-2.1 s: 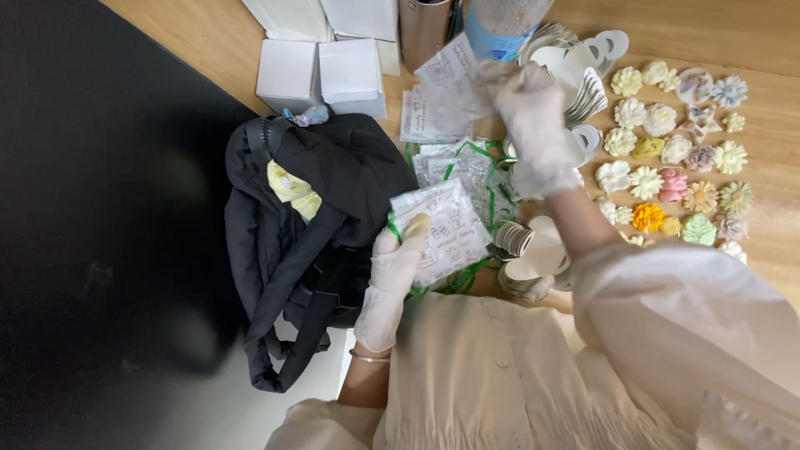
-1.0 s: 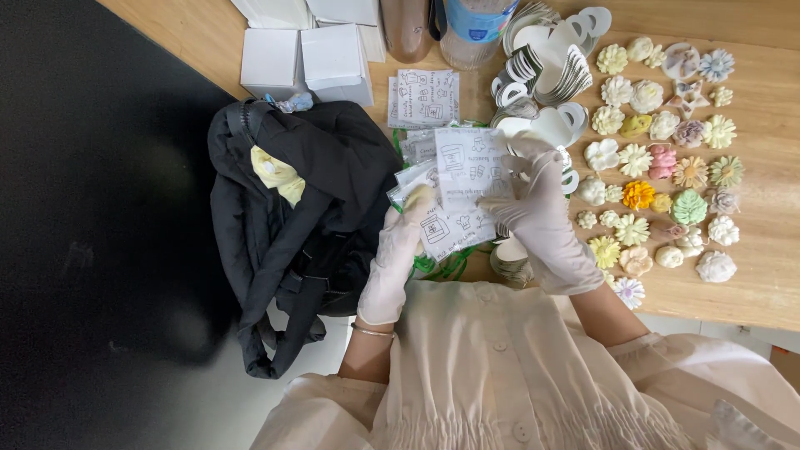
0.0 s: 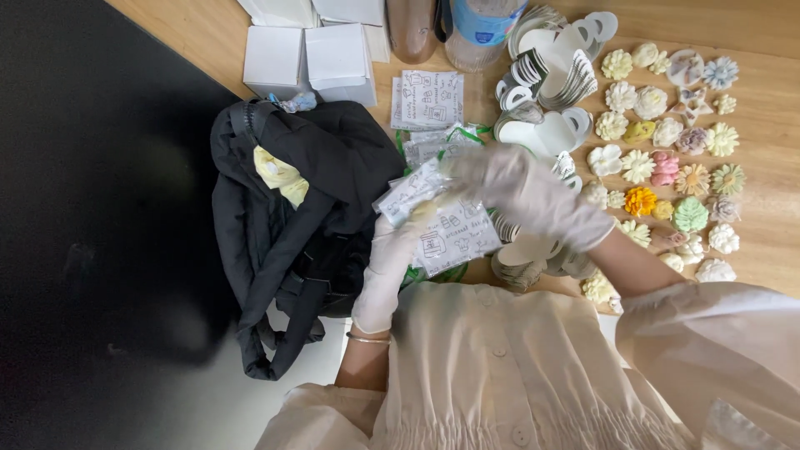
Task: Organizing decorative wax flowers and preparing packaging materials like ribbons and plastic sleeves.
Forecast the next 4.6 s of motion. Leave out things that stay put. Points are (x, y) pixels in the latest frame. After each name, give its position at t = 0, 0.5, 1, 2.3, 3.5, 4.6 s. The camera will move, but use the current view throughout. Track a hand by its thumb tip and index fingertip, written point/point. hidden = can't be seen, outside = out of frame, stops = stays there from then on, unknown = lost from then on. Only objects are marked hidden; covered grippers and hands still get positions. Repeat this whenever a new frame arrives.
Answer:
stack of printed plastic sleeves: (444, 225) (430, 221) (430, 212) (464, 203) (432, 233) (508, 215)
thin bundle of printed sleeves: (429, 99) (427, 106) (467, 62) (561, 162) hidden hidden
left hand: (402, 206)/(418, 196) (415, 216)/(417, 202) (417, 207)/(416, 191) (434, 218)/(439, 195) (412, 243)/(415, 230) (476, 230)/(481, 208)
right hand: (479, 193)/(457, 200) (439, 99)/(458, 98) (467, 66)/(473, 42) (592, 158)/(565, 141) (475, 110)/(484, 117) (516, 226)/(530, 173)

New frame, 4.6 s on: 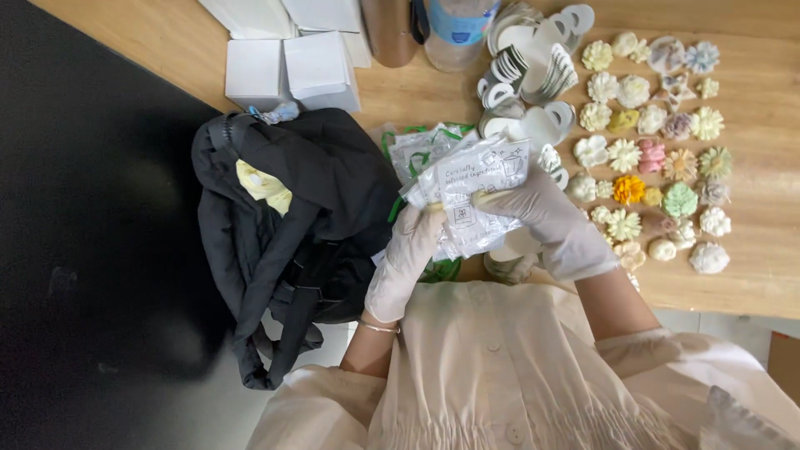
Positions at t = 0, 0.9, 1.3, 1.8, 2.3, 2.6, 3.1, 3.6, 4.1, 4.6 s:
stack of printed plastic sleeves: (471, 194) (470, 105) (414, 87) (424, 89) (525, 93) (560, 146) (578, 148) (432, 208) (331, 230) (414, 217)
printed plastic sleeve: hidden (412, 252) (412, 252) (412, 252) (412, 252) (412, 252) (412, 252) (404, 260) (398, 266) (431, 205)
tangle of green ribbons: (431, 162) (459, 206) (436, 204) (440, 195) (433, 188) (442, 187) (430, 165) stops
left hand: (442, 211)/(447, 190) (485, 144)/(412, 58) (413, 107)/(398, 88) (424, 111)/(411, 91) (426, 226)/(411, 201) (401, 226)/(383, 192) (472, 108)/(422, 32) (421, 221)/(415, 193) (326, 238)/(323, 215) (404, 215)/(413, 202)
right hand: (478, 202)/(489, 152) (487, 113)/(517, 64) (429, 92)/(439, 61) (428, 103)/(444, 72) (525, 103)/(539, 66) (554, 155)/(565, 116) (570, 167)/(576, 119) (445, 215)/(443, 176) (410, 242)/(401, 233) (461, 244)/(457, 235)

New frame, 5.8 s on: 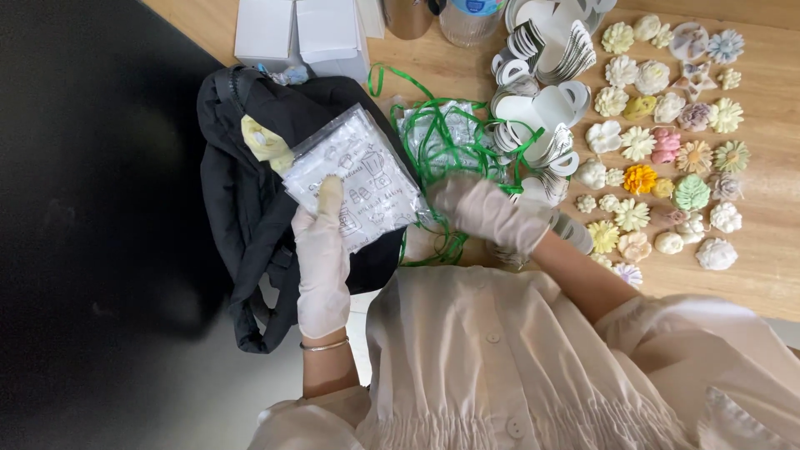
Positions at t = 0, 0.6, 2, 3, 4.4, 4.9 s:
stack of printed plastic sleeves: (354, 177) (352, 181) (402, 185) (446, 224) (430, 214) (419, 235)
printed plastic sleeve: hidden (446, 189) (493, 91) hidden hidden hidden
tangle of green ribbons: (448, 156) (449, 145) (459, 161) (470, 103) (465, 165) (465, 165)
left hand: (331, 185)/(333, 166) (330, 187)/(333, 169) (393, 181)/(399, 170) (439, 204)/(434, 171) (424, 216)/(425, 193) (412, 228)/(412, 217)
right hand: (450, 208)/(443, 200) (461, 162)/(460, 155) (530, 56)/(543, 44) (417, 195)/(402, 161) (448, 180)/(452, 173) (410, 191)/(412, 186)

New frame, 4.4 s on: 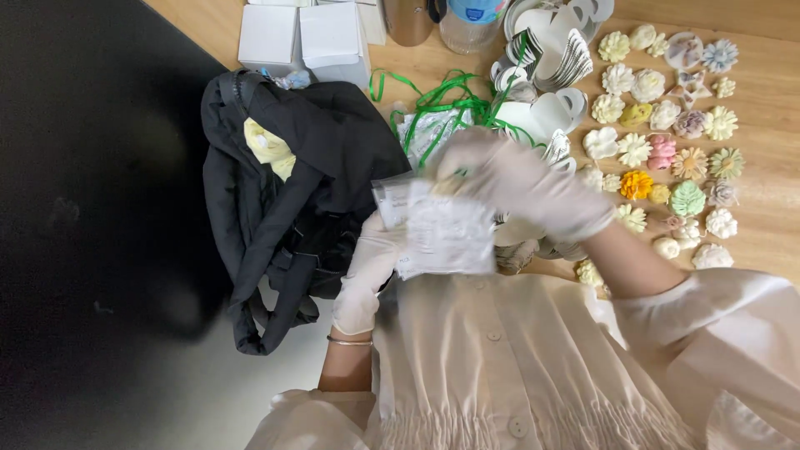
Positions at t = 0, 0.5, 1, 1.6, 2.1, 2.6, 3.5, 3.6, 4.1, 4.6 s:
stack of printed plastic sleeves: (425, 225) (414, 245) (401, 246) (402, 219) (432, 228) (398, 231) (408, 217) (409, 206) (433, 189) (354, 209)
printed plastic sleeve: hidden hidden hidden (481, 87) (441, 213) hidden hidden hidden hidden hidden
printed plastic sleeve: hidden hidden hidden hidden hidden hidden (459, 92) (460, 81) (422, 152) hidden
left hand: (419, 227)/(420, 204) (407, 239)/(407, 227) (397, 243)/(397, 231) (401, 222)/(397, 200) (376, 175)/(415, 170) (397, 235)/(394, 208) (410, 221)/(406, 193) (410, 209)/(402, 180) (433, 185)/(420, 160) (346, 217)/(328, 192)
right hand: (443, 192)/(447, 186) (406, 202)/(407, 197) (436, 144)/(433, 134) (500, 42)/(508, 26) (425, 180)/(401, 170) (449, 79)/(457, 81) (485, 66)/(491, 60) (487, 53)/(500, 48) (443, 126)/(458, 121) (497, 160)/(492, 138)

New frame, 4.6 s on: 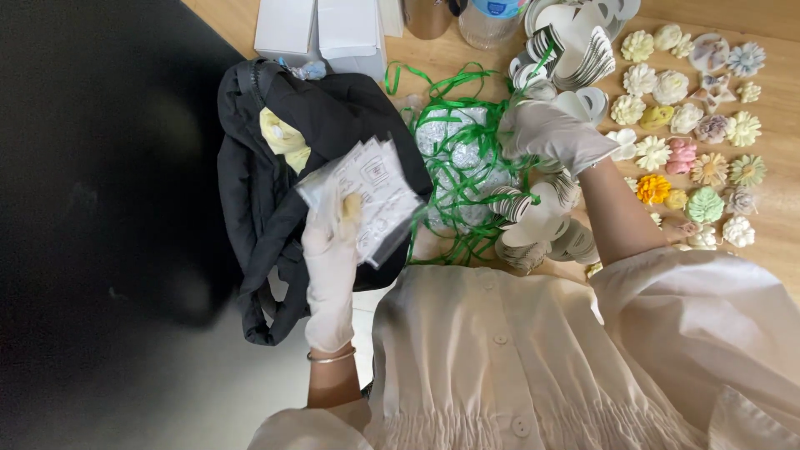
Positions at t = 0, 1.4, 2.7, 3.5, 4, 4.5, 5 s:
stack of printed plastic sleeves: (362, 200) (413, 188) (376, 219) (364, 180) (411, 137) (426, 127) (420, 125)
loose bunch of printed sleeves: hidden hidden (454, 132) (475, 90) (471, 73) hidden hidden
tangle of green ribbons: (460, 162) (460, 162) (460, 162) (459, 172) (467, 191) (458, 202) (463, 206)
left hand: (355, 208)/(338, 182) (408, 184)/(404, 161) (360, 241)/(349, 191) (362, 179)/(347, 154) (408, 135)/(397, 111) (413, 135)/(406, 122) (394, 151)/(381, 131)
right hand: (507, 156)/(503, 134) (492, 109)/(482, 30) (467, 176)/(458, 157) (500, 86)/(510, 80) (497, 80)/(500, 69) (461, 134)/(462, 100) (534, 122)/(526, 122)

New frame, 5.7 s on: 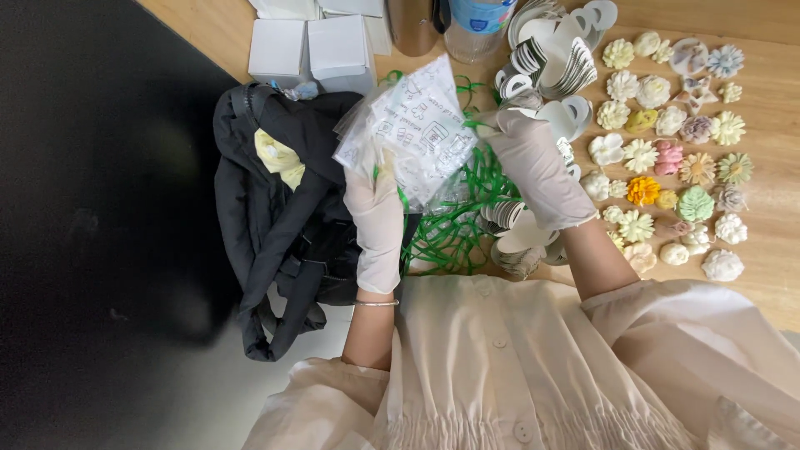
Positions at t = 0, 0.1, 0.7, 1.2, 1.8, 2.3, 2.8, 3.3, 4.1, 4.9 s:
stack of printed plastic sleeves: (410, 134) (396, 126) (454, 183) (435, 150) (476, 119) (468, 147) (467, 157) (474, 114) (283, 76) (314, 71)
tangle of green ribbons: (456, 212) (457, 207) (453, 249) (469, 215) (469, 215) (469, 215) (469, 215) (469, 215) (461, 189) (458, 188)
left hand: (385, 158)/(368, 135) (374, 155)/(358, 132) (420, 177)/(418, 151) (409, 161)/(396, 136) (476, 170)/(442, 115) (437, 171)/(431, 142) (468, 177)/(453, 157) (470, 127)/(460, 110) (280, 89)/(239, 68) (307, 86)/(290, 74)
right hand: (476, 139)/(474, 115) (493, 136)/(485, 136) (483, 132)/(479, 121) (565, 67)/(536, 53) (490, 132)/(504, 104) (478, 167)/(481, 132) (474, 180)/(474, 139) (509, 143)/(541, 96) (491, 169)/(495, 170) (474, 168)/(470, 158)

